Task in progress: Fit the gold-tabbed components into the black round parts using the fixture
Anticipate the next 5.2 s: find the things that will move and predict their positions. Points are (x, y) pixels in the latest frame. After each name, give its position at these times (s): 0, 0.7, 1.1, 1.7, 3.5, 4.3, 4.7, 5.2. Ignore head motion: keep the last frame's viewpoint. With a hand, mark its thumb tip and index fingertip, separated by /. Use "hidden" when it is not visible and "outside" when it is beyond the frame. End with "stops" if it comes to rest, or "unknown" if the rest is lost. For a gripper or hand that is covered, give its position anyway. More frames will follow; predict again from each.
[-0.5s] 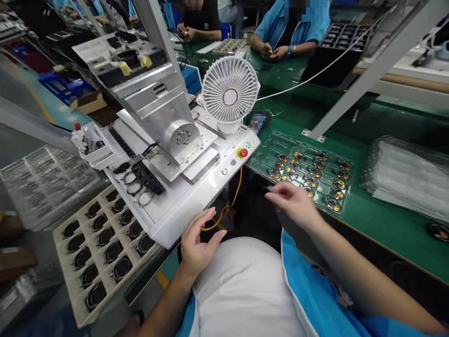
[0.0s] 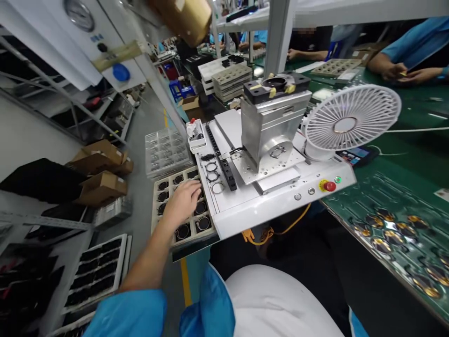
black round watch case: (276, 82) (276, 82) (274, 76) (370, 172) (291, 248) (289, 259) (284, 250) (288, 260)
black round watch case: hidden (186, 179) (191, 144) (268, 94) (247, 72) stops
gold-tabbed round component: hidden hidden hidden hidden (382, 213) (300, 232) (286, 231) (283, 224)
left hand: (201, 191)/(204, 188) (189, 182)/(188, 188) (197, 155)/(199, 148) (299, 116)/(283, 89) (296, 259)/(290, 239) (289, 271)/(290, 232) (287, 262)/(284, 226) (291, 274)/(281, 226)

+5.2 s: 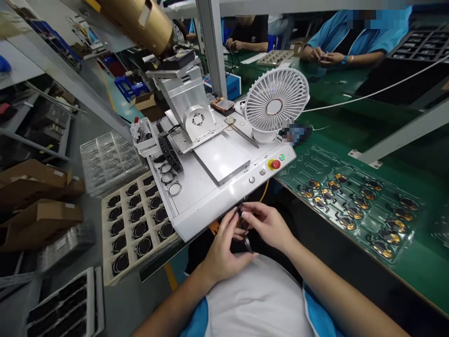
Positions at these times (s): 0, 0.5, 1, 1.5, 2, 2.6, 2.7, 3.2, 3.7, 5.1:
black round watch case: (248, 244) (253, 248) (253, 246) (240, 234) (241, 236) (240, 234) (241, 234) (217, 223) (229, 227) outside
gold-tabbed round component: (241, 211) (251, 211) (257, 215) (241, 233) (241, 235) (240, 234) (241, 234) (217, 223) (229, 227) outside
left hand: (253, 256)/(240, 213) (262, 268)/(254, 224) (257, 262)/(252, 223) (244, 253)/(236, 220) (243, 254)/(235, 223) (244, 249)/(233, 224) (245, 249)/(234, 224) (223, 228)/(218, 209) (238, 237)/(224, 209) (241, 231)/(240, 218)
right hand: (243, 210)/(242, 205) (251, 211)/(253, 213) (254, 216)/(258, 218) (238, 237)/(252, 229) (239, 238)/(249, 226) (232, 235)/(246, 234) (234, 235)/(247, 234) (233, 171)/(245, 174) (232, 213)/(243, 216) (362, 215)/(365, 222)

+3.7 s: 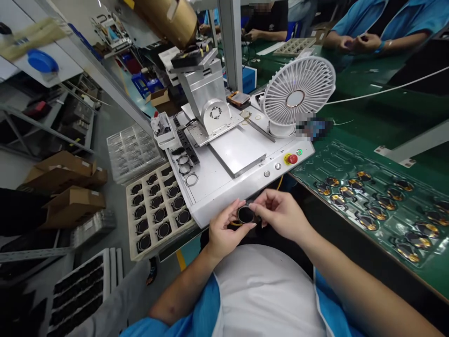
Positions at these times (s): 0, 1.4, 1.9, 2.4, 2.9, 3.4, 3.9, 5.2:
black round watch case: (246, 214) outside stops
black round watch case: (189, 53) (189, 53) (189, 53) (189, 53) (214, 77) (227, 34) (306, 156) (261, 221)
black round watch case: hidden hidden hidden (153, 185) (145, 172) (216, 67) (214, 80) (194, 53)
gold-tabbed round component: (246, 214) outside stops
left hand: (252, 226)/(238, 199) (254, 221)/(254, 209) (213, 212)/(214, 206) (151, 184)/(155, 187) (140, 173)/(144, 179) (223, 44)/(205, 67) (229, 91)/(221, 66) (265, 230)/(262, 210)
right hand: (248, 202)/(257, 206) (386, 213)/(388, 222) unknown

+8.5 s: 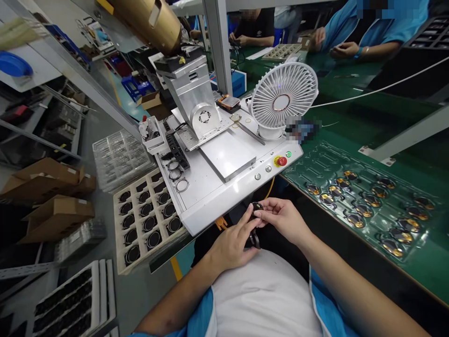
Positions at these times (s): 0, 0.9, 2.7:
black round watch case: (255, 240) (242, 231) (236, 221)
gold-tabbed round component: (256, 209) (243, 230) (236, 221)
left hand: (258, 251)/(261, 219) (246, 248)/(237, 218) (244, 232)/(231, 206)
right hand: (254, 211)/(255, 210) (242, 233)/(254, 226) unknown

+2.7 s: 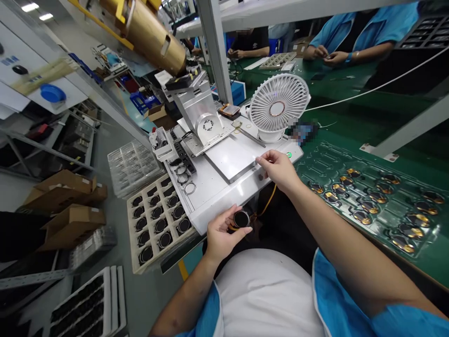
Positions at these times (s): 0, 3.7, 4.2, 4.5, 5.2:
black round watch case: (185, 80) (185, 80) (200, 80) (205, 35) (295, 169)
black round watch case: hidden (80, 235) (52, 117) (179, 57) (203, 63)
left hand: (249, 230)/(237, 205) (116, 219)/(133, 217) (130, 133)/(148, 142) (199, 68)/(196, 90) (225, 117)/(213, 85)

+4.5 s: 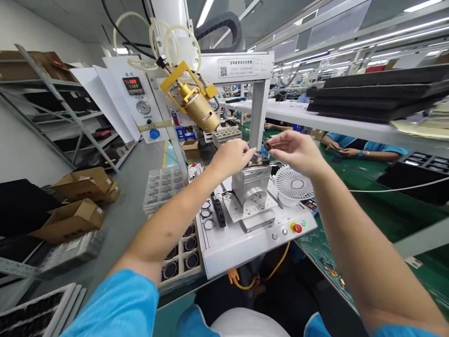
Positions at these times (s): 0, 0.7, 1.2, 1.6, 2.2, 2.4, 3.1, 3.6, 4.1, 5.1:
black round watch case: (267, 147) (310, 239) (304, 243) (272, 277) (270, 284) (270, 285) (269, 288) (270, 298) (262, 286) (271, 299)
black round watch case: (251, 153) (255, 158) (242, 149) stops
gold-tabbed round component: hidden hidden hidden hidden (368, 261) (367, 263) (329, 259) (282, 267) (270, 262) (274, 257)
left hand: (254, 152)/(247, 161) (262, 182)/(258, 159) (259, 265)/(259, 254) (272, 286)/(271, 266) (275, 292)/(271, 275) (275, 293)/(271, 277) (273, 300)/(269, 276) (272, 316)/(277, 274) (263, 294)/(266, 264) (276, 320)/(273, 267)
right hand: (266, 153)/(270, 145) (301, 241)/(302, 222) (298, 247)/(297, 226) (268, 302)/(272, 264) (376, 266)/(371, 262) (377, 263)/(375, 263) (332, 256)/(322, 250) (284, 268)/(277, 259) (275, 259)/(277, 266) (273, 254)/(271, 255)

